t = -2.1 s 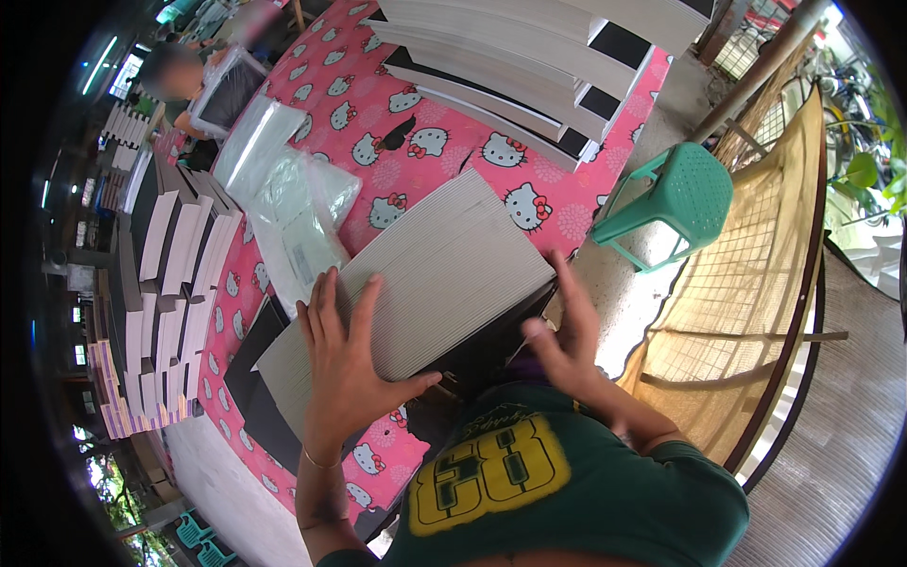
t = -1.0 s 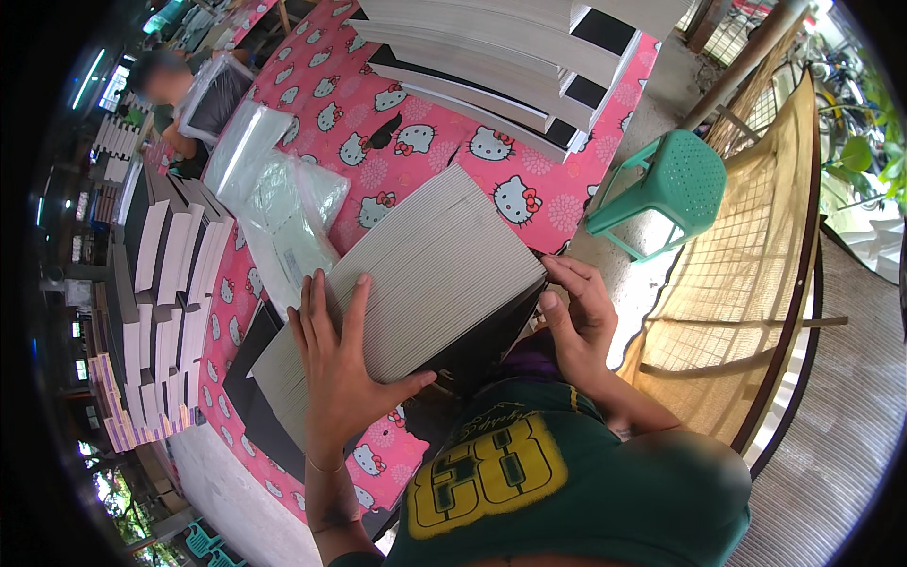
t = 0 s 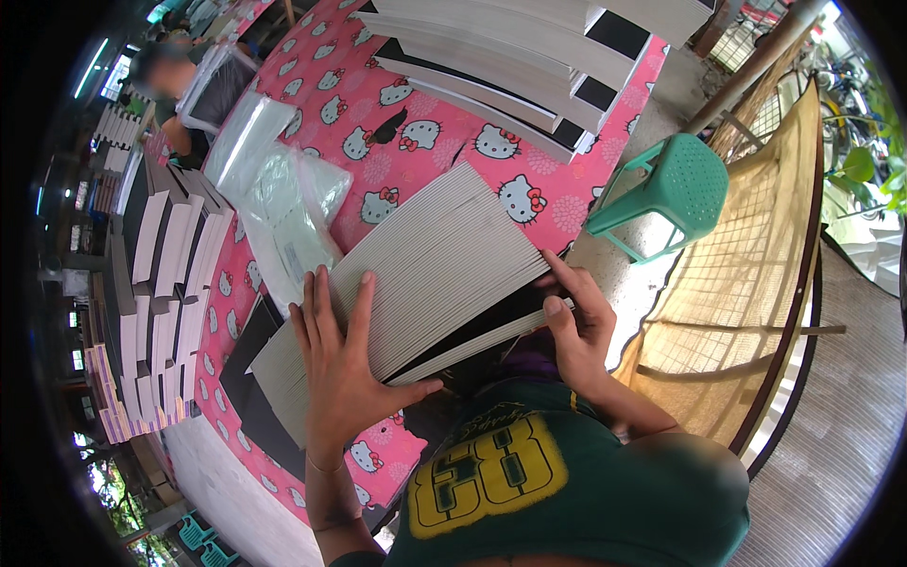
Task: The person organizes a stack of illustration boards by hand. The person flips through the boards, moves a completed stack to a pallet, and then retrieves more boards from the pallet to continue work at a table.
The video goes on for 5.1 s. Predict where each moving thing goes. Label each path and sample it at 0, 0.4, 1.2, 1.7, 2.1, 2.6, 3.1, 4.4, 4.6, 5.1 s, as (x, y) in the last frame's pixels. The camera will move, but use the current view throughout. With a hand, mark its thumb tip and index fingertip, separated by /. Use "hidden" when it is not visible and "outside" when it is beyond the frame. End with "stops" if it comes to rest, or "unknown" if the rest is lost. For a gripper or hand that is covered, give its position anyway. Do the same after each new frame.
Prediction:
thick stack of black illustration boards: (442, 319) (444, 321) (444, 322) (448, 329) (450, 331) (444, 328) (442, 330) (427, 348) (422, 360) (662, 394)
thick stack of black illustration boards: (391, 269) (390, 271) (390, 271) hidden hidden hidden hidden (376, 279) (369, 282) (364, 233)
right hand: (546, 299)/(546, 252) (546, 297)/(550, 265) (540, 291)/(538, 243) (536, 288)/(534, 230) (537, 289)/(530, 233) (536, 288)/(526, 223) (535, 288)/(524, 226) (516, 329)/(509, 259) (521, 352)/(527, 279) (730, 418)/(788, 360)

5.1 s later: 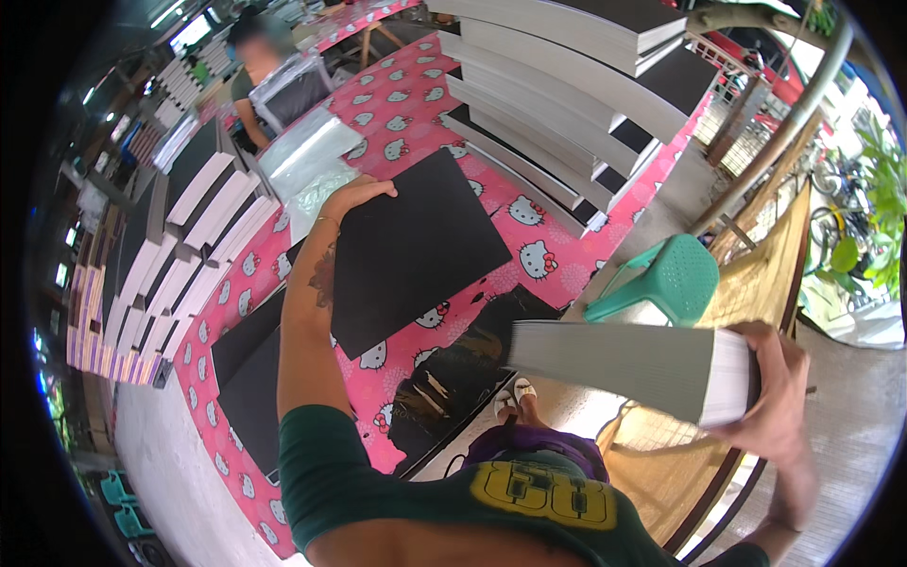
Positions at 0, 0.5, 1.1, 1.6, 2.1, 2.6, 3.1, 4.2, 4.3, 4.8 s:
thick stack of black illustration boards: (638, 371) (720, 346) (512, 336) (455, 333) (640, 99) outside outside (673, 5) (685, 17) (676, 25)
left hand: (395, 195)/(382, 195) (588, 345)/(572, 275) (365, 403)/(337, 370) (400, 410)/(367, 390) (175, 269)/(151, 218) unknown
right hand: (695, 402)/(733, 335) (791, 380)/(835, 308) (617, 332)/(628, 252) (547, 317)/(547, 273) (794, 196)/(765, 140) unknown

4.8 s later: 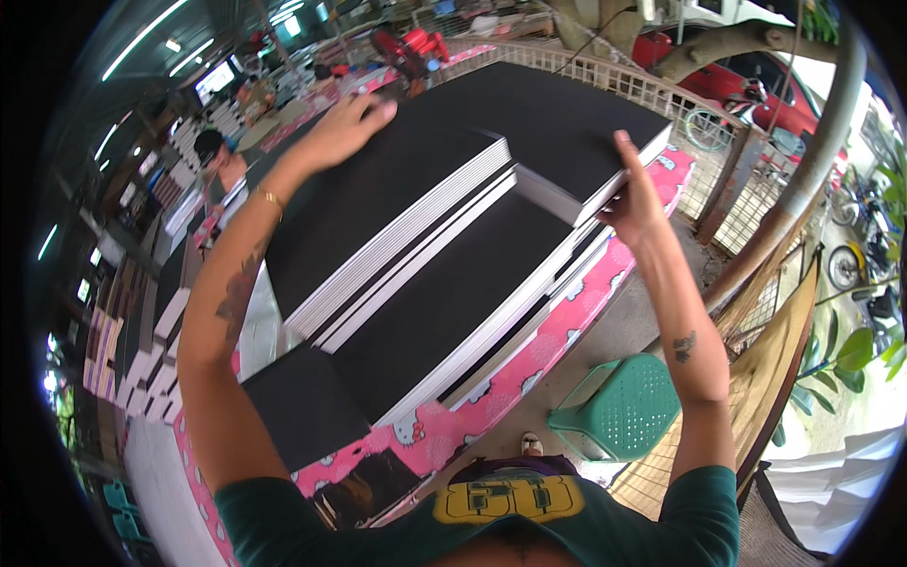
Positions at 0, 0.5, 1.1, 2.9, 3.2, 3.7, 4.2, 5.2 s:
thick stack of black illustration boards: (546, 130) (566, 136) hidden hidden hidden hidden hidden hidden
thick stack of black illustration boards: (305, 407) (305, 407) (304, 419) (303, 468) (304, 467) (307, 471) (317, 478) (305, 461)
left hand: (383, 105)/(371, 104) (222, 374)/(219, 373) (251, 422)/(260, 415) (298, 486)/(267, 454) (298, 489)/(267, 453) (298, 493)/(265, 451) (302, 502)/(267, 459) (295, 485)/(263, 444)
right hand: (624, 138)/(601, 161) (413, 447)/(417, 435) (328, 381)/(354, 355) (359, 476)/(372, 452) (352, 480)/(359, 453) (345, 491)/(353, 453) (358, 500)/(363, 468) (364, 470)/(366, 457)

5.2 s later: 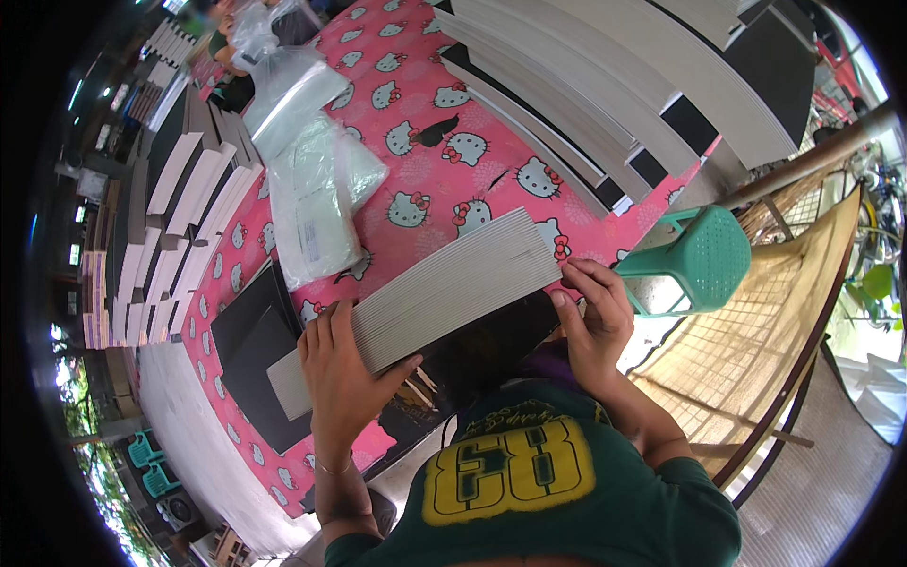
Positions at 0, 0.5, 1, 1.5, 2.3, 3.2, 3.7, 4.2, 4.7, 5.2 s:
thick stack of black illustration boards: (432, 309) (434, 307) (435, 306) (435, 306) (436, 306) (436, 306) (435, 310) (437, 337) (438, 335) (425, 342)
right hand: (553, 297)/(564, 272) (551, 292)/(562, 269) (552, 295)/(563, 272) (550, 296)/(561, 271) (553, 302)/(556, 256) (556, 299)/(555, 266) (529, 331)/(550, 288) (581, 406)/(563, 362) (537, 333)/(496, 210) (543, 327)/(488, 227)

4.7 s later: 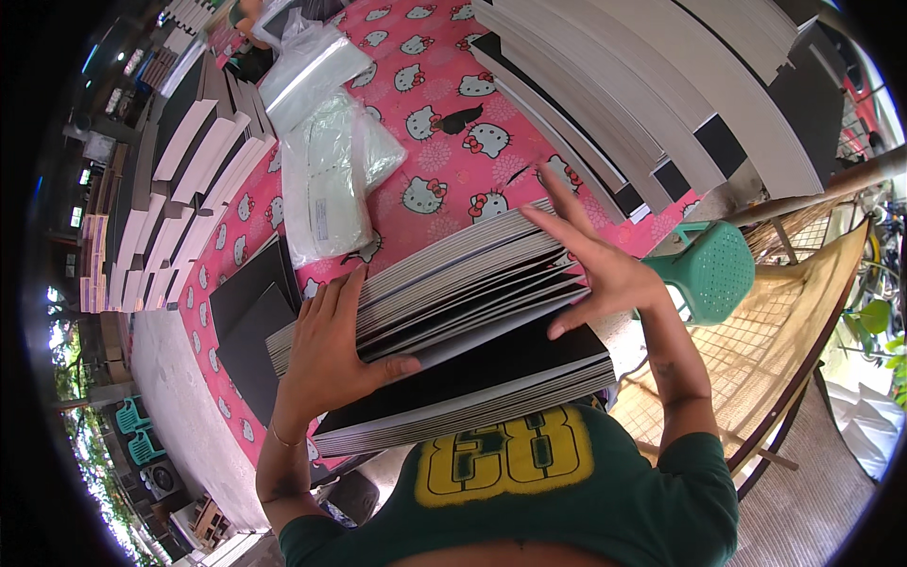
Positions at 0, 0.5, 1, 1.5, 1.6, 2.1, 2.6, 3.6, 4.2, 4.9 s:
thick stack of black illustration boards: (453, 329) (438, 334) (444, 333) (446, 335) (446, 335) (445, 333) (426, 340) (435, 337) (461, 328) (463, 327)
single black board with white strip: hidden hidden hidden hidden hidden (424, 289) (72, 198) (328, 167) stops
left hand: (415, 366)/(361, 267) (415, 308)/(412, 271) (490, 297)/(499, 282) (486, 298)/(490, 278) (487, 299)/(490, 278) (368, 313)/(355, 296) unknown
right hand: (552, 334)/(527, 208) (557, 328)/(514, 224) (557, 328)/(516, 232) (555, 326)/(516, 228) (555, 327)/(516, 227) (555, 322)/(522, 235) (555, 325)/(529, 252) (536, 305)/(525, 235) (561, 278)/(574, 242) (562, 271)/(569, 246)

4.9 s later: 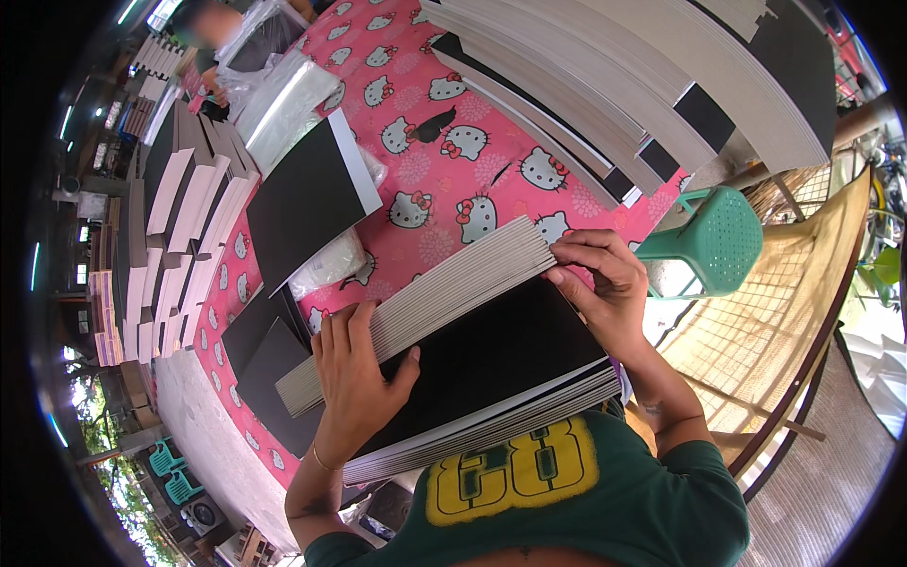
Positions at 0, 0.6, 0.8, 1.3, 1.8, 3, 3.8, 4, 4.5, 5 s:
left hand: (407, 353)/(372, 301) (406, 354)/(369, 294) (406, 353)/(368, 293) (406, 356)/(367, 291) (417, 361)/(367, 294) (410, 344)/(372, 298) (433, 387)/(369, 296) (430, 377)/(369, 294) stops
right hand: (550, 276)/(554, 249) (556, 287)/(561, 261) (557, 285)/(559, 259) (551, 292)/(556, 262) (585, 339)/(577, 320) (548, 271)/(555, 247) (559, 284)/(552, 240) (555, 283)/(549, 248) (538, 247)/(534, 213) (537, 250)/(535, 221)

